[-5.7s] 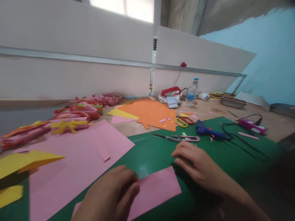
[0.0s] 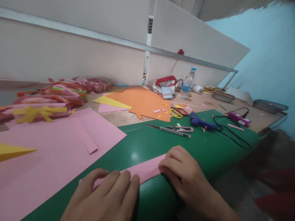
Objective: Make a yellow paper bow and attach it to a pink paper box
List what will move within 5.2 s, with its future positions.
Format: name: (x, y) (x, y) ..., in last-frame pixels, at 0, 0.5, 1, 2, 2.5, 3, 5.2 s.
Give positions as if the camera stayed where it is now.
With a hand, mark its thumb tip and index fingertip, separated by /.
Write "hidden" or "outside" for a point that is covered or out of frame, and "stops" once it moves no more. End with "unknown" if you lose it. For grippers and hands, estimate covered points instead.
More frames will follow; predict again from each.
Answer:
wide pink paper strip: (137, 173) (142, 174) (142, 174) (128, 179) (129, 183) (129, 186) (131, 185)
right hand: (165, 164)/(162, 172) (163, 169)/(163, 174) (165, 179)/(153, 175) (158, 204)/(150, 182) (160, 200)/(153, 185) (163, 202)/(155, 187) (166, 188)/(157, 186)

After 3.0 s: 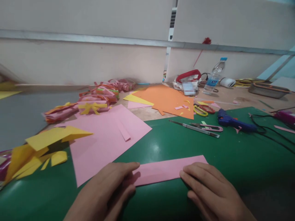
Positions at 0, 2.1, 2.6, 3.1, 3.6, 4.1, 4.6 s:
wide pink paper strip: (159, 171) (161, 171) (165, 172) (166, 167) (166, 166) (169, 166) (168, 167)
right hand: (192, 193)/(182, 178) (195, 181)/(185, 177) (203, 184)/(186, 180) (194, 177)/(188, 184) (184, 163)/(189, 171) (183, 164)/(189, 170) (185, 164)/(191, 174)

